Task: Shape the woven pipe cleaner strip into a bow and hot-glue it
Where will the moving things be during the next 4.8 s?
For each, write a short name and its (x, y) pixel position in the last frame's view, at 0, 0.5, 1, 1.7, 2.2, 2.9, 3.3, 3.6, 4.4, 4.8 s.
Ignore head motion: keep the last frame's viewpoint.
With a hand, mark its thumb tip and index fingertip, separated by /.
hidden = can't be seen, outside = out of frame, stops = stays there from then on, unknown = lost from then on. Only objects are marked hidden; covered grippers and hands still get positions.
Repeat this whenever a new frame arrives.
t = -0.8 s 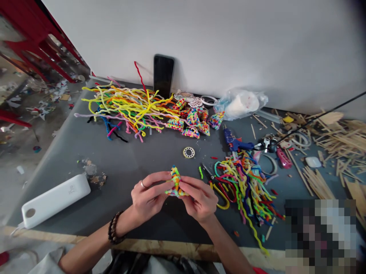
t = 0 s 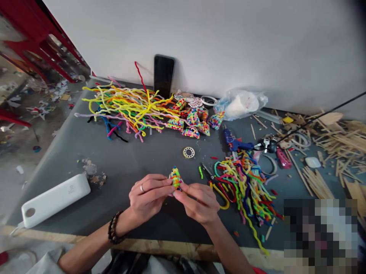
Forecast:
multicolored woven pipe cleaner piece: (176, 181) (175, 181) (179, 186) (174, 182) (173, 187) (175, 185) (183, 183) (182, 180) (182, 178) (177, 181)
left hand: (170, 189)/(176, 190) (171, 192)/(173, 191) (172, 194)/(177, 193) (171, 187)/(174, 187) (173, 185)/(172, 183) (171, 185)/(171, 181) (172, 187)/(172, 173) (173, 185)/(171, 167) (174, 187)/(176, 171) (171, 185)/(174, 178)
right hand: (181, 193)/(176, 195) (181, 193)/(174, 196) (177, 198)/(178, 179) (182, 187)/(178, 186) (180, 185)/(178, 185) (170, 192)/(170, 177) (181, 191)/(185, 176) (180, 190)/(185, 174) (180, 185)/(184, 169) (185, 187)/(182, 182)

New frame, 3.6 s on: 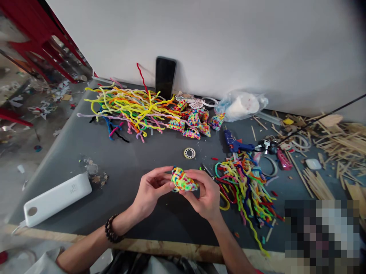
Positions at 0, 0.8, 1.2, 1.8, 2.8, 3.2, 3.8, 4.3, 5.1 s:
multicolored woven pipe cleaner piece: (183, 180) (183, 179) (178, 182) (178, 185) (178, 193) (177, 209) (180, 211) (182, 194) (181, 198)
left hand: (174, 185)/(172, 168) (176, 187)/(177, 171) (172, 186)/(175, 178) (166, 194)/(177, 196) (170, 209)/(185, 203) unknown
right hand: (181, 190)/(186, 174) (181, 185)/(185, 169) (186, 187)/(184, 183) (182, 194)/(176, 197) (187, 205)/(184, 203) (181, 215)/(180, 203) (185, 223)/(175, 202) (179, 200)/(181, 185) (179, 205)/(180, 187)

